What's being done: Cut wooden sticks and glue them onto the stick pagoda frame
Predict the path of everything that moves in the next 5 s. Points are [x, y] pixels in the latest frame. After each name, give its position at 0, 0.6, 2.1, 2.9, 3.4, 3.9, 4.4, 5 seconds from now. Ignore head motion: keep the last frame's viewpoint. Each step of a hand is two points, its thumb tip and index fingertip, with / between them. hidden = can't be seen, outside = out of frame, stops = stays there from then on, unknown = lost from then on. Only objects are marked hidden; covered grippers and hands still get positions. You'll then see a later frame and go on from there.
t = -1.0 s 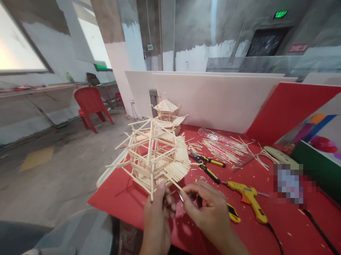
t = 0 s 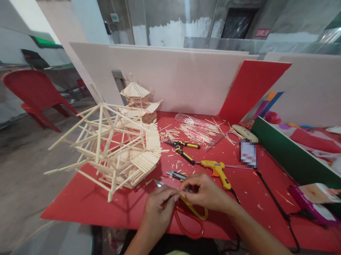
short wooden stick: [178, 192] [165, 176] [176, 190] [183, 185] [181, 185] [179, 178] [178, 179] [178, 185]
black and yellow snips: [181, 148] [178, 147] [191, 193] [195, 192] [195, 191] [197, 193] stops
left hand: [178, 195]/[184, 199] [168, 178]/[167, 180] [177, 186]/[177, 187] [184, 183]/[185, 195] [184, 183]/[183, 193] [180, 177]/[176, 191] [179, 178]/[177, 192] [179, 181]/[177, 195]
right hand: [182, 194]/[180, 197] [182, 153]/[184, 146] [211, 222]/[198, 183] [216, 225]/[198, 183] [213, 220]/[198, 181] [214, 228]/[189, 187] [213, 233]/[188, 191] [214, 223]/[199, 184]

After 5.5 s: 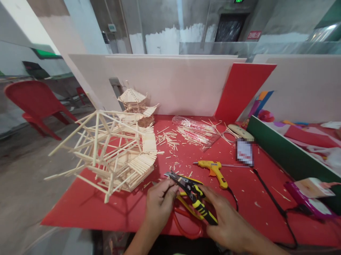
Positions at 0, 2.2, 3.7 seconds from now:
short wooden stick: hidden [172, 174] [160, 206]
black and yellow snips: [192, 194] [187, 142] [179, 144]
red and yellow handled scissors: [184, 212] [184, 212] [198, 212]
left hand: [179, 186]/[180, 195] [175, 176]/[176, 176] [161, 199]/[160, 200]
right hand: [212, 225]/[194, 188] [185, 147]/[186, 148] [190, 227]/[190, 199]

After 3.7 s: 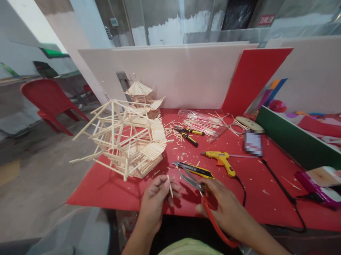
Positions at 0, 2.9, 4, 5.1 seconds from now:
short wooden stick: [170, 187] [151, 175] [151, 176] [121, 195]
red and yellow handled scissors: [205, 196] [179, 179] stops
yellow hot glue gun: [221, 159] [201, 151] [174, 145] [180, 154]
left hand: [171, 181]/[170, 183] [150, 162]/[150, 171] [150, 163]/[149, 170] [131, 183]/[133, 187]
right hand: [198, 207]/[197, 184] [204, 160]/[205, 155] [173, 151]/[183, 151] [174, 161]/[185, 153]

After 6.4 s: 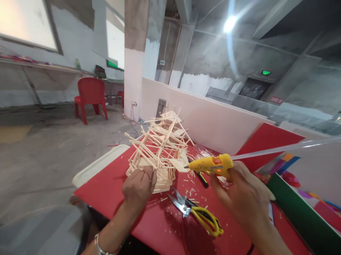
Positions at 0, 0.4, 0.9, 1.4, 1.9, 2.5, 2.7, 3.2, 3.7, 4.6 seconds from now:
large stick pagoda frame: [159, 154] [158, 156] [169, 152] [172, 150] [173, 151] [173, 151] [173, 151] [173, 151] [173, 151] [178, 153]
yellow hot glue gun: [214, 165] [222, 163] [222, 158] [222, 157] [223, 157] [223, 158] [222, 158] [224, 159] [222, 162] [228, 163]
left hand: [154, 172]/[150, 178] [157, 171]/[153, 179] [165, 164]/[165, 171] [169, 163]/[169, 170] [171, 162]/[170, 169] [171, 161]/[170, 169] [171, 162]/[170, 169] [172, 162]/[170, 169] [172, 161]/[169, 169] [176, 160]/[174, 166]
right hand: [215, 173]/[223, 170] [222, 171]/[233, 169] [230, 165]/[235, 159] [231, 164]/[237, 162] [232, 165]/[236, 162] [234, 165]/[235, 161] [233, 164]/[235, 162] [234, 167]/[237, 162] [234, 168]/[234, 162] [241, 170]/[241, 164]

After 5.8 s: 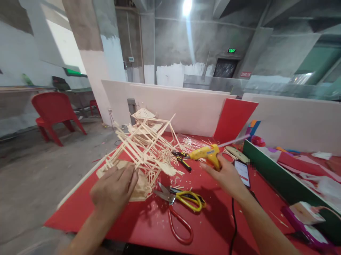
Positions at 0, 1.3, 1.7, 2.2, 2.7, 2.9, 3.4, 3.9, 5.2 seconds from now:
large stick pagoda frame: [143, 156] [128, 169] stops
short wooden stick: hidden [109, 253] [128, 235] [135, 228] [137, 213] [138, 209] [133, 196] [127, 197] [127, 198]
red and yellow handled scissors: [178, 206] [174, 204] [182, 189] [179, 197] stops
yellow hot glue gun: [208, 154] [188, 193] [195, 184] [200, 187] [188, 184] [186, 180] [161, 177] [154, 178] [153, 178]
left hand: [134, 172]/[132, 173] [124, 244]/outside [135, 229]/[144, 217] [139, 216]/[141, 222] [143, 209]/[138, 211] [139, 202]/[138, 212] [138, 202]/[137, 211] [130, 202]/[132, 217] [129, 203]/[131, 216]
right hand: [203, 165]/[209, 165] [179, 198]/[180, 194] [187, 188]/[188, 184] [190, 197]/[190, 205] [182, 195]/[186, 201] [181, 192]/[190, 199] [160, 182]/[169, 185] [156, 181]/[164, 179] [156, 180]/[162, 178]

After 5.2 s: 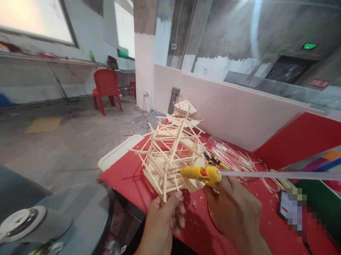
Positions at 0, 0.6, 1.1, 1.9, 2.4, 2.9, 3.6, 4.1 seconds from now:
short wooden stick: [177, 183] [178, 185] [180, 184] [184, 180] stops
yellow hot glue gun: [205, 174] [215, 190] [216, 193] [226, 189] [223, 187] stops
left hand: [182, 190]/[179, 202] [182, 191]/[180, 204] [184, 192]/[183, 205] [188, 185]/[187, 198] [187, 184]/[185, 197] [185, 182]/[178, 184] [185, 181]/[179, 184] [186, 181]/[179, 181]
right hand: [211, 179]/[214, 178] [223, 191]/[225, 182] [224, 195]/[227, 182] [229, 194]/[231, 195] [228, 193]/[229, 193] [227, 192]/[229, 194] [226, 193]/[226, 189] [226, 194]/[225, 188]

